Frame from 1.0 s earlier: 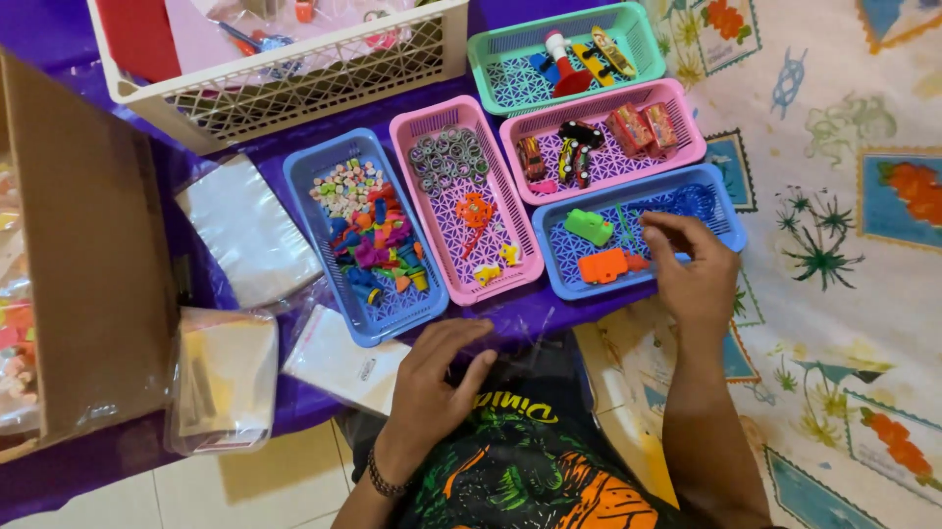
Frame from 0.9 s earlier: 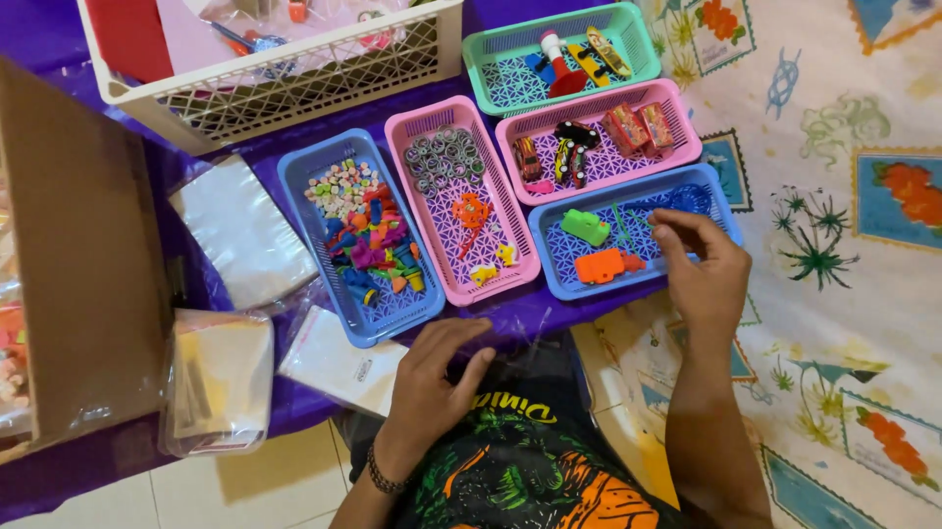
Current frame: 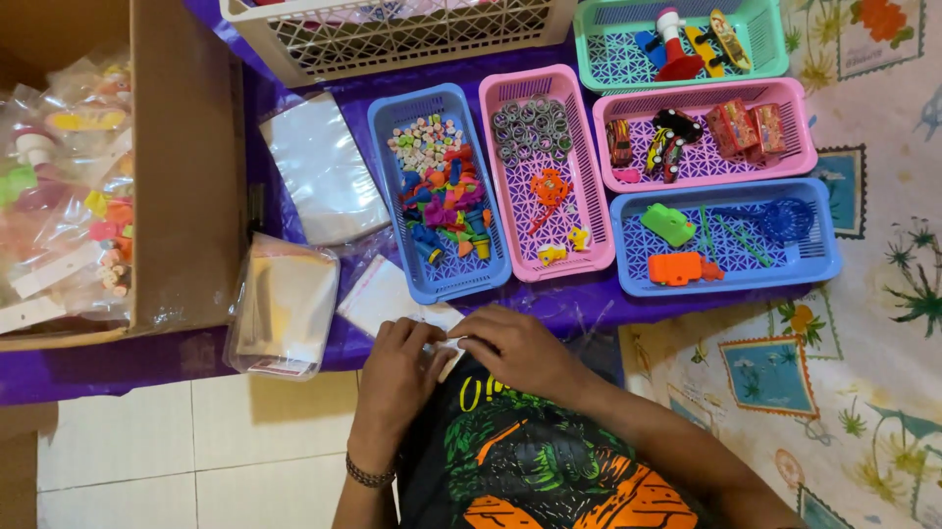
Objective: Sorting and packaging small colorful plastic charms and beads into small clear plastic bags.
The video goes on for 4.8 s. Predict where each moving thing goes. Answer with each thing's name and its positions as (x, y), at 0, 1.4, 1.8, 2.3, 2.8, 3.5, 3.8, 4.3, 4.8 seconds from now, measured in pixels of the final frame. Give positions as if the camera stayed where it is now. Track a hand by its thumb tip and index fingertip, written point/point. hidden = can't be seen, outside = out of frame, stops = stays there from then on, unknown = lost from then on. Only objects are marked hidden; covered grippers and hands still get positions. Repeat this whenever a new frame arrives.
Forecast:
clear plastic bag with white header: hidden (402, 318) (400, 321) (400, 317) (439, 334) (527, 329) (461, 264) (493, 278) (490, 279)
left hand: (451, 352)/(442, 339) (443, 331)/(437, 336) (433, 329)/(429, 336) (451, 346)/(454, 328) (452, 353)/(460, 335) (513, 344)/(528, 327) (469, 274)/(467, 259) (464, 283)/(475, 260) (457, 275)/(464, 273)
right hand: (457, 340)/(449, 336) (463, 347)/(455, 346) (460, 354)/(454, 359) (451, 349)/(458, 350) (498, 348)/(505, 367) (525, 297)/(518, 253) (525, 342)/(525, 280) (563, 285)/(559, 288) (571, 279)/(556, 289)

